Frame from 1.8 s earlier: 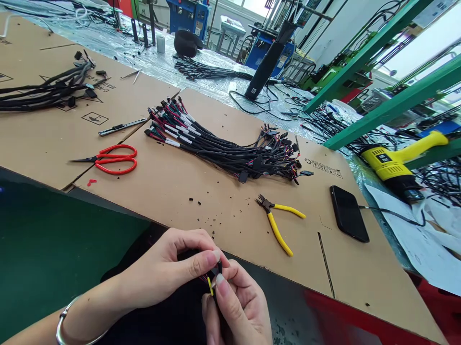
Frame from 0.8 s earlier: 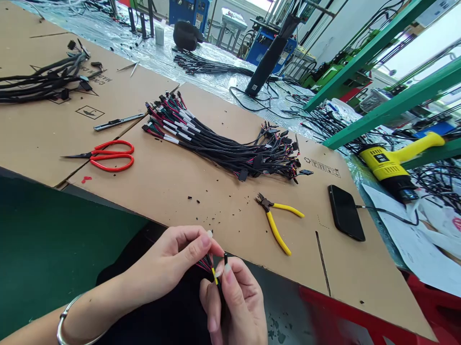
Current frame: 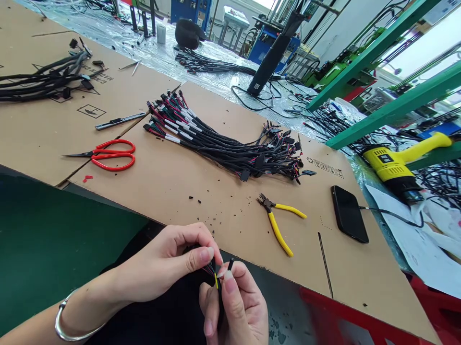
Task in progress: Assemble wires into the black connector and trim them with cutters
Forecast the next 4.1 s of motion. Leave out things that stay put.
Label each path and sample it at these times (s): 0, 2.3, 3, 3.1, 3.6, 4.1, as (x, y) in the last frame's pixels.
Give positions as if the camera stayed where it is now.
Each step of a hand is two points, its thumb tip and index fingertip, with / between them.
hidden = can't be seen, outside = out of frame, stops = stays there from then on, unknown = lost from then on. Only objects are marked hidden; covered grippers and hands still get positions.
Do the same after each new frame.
left hand: (221, 250)/(219, 271) (228, 253)/(231, 268) (224, 253)/(218, 264) (226, 258)/(215, 263) (227, 247)/(216, 261) (225, 252)/(222, 265)

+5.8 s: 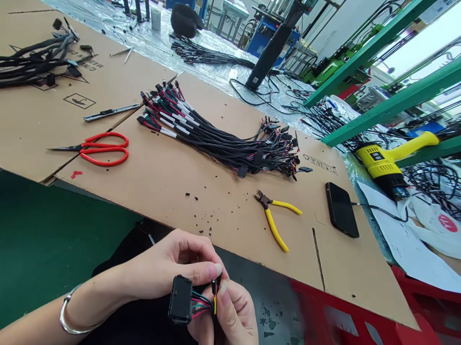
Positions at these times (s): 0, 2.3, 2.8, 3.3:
wire harness with black connector: (204, 302) (197, 311) (198, 309) (198, 304)
left hand: (227, 267)/(222, 280) (230, 274)/(223, 294) (230, 272)/(223, 292) (216, 277)/(206, 286)

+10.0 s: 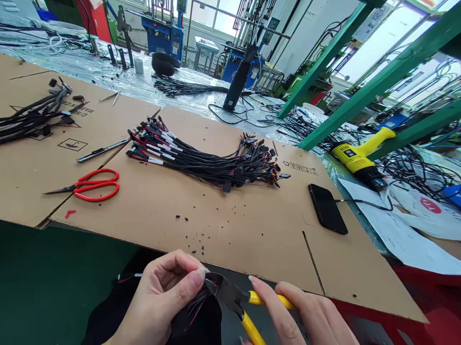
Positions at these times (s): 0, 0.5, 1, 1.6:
yellow-handled cutters: hidden hidden (265, 273) (264, 225)

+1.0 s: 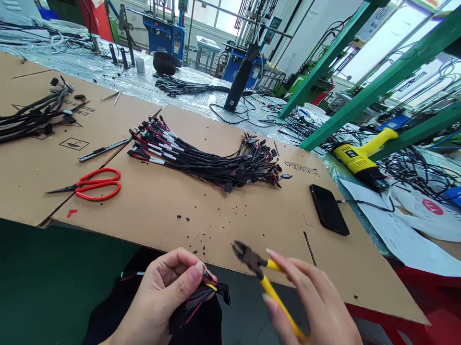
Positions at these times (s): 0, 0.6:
yellow-handled cutters: (267, 274) (266, 225)
left hand: (208, 260)/(201, 273) (208, 270)/(206, 277)
right hand: (268, 293)/(270, 252) (212, 287)/(206, 278)

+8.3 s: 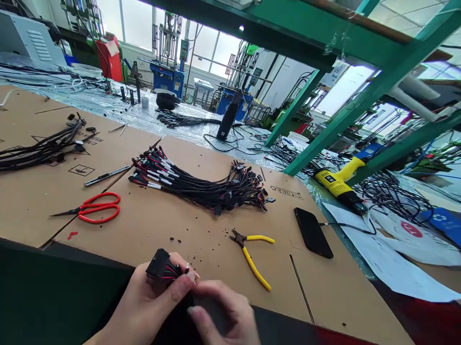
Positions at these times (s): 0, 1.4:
wire harness with black connector: (175, 274) (177, 283)
yellow-handled cutters: (248, 246) (252, 276)
left hand: (197, 275)/(189, 281) (204, 281)/(192, 292)

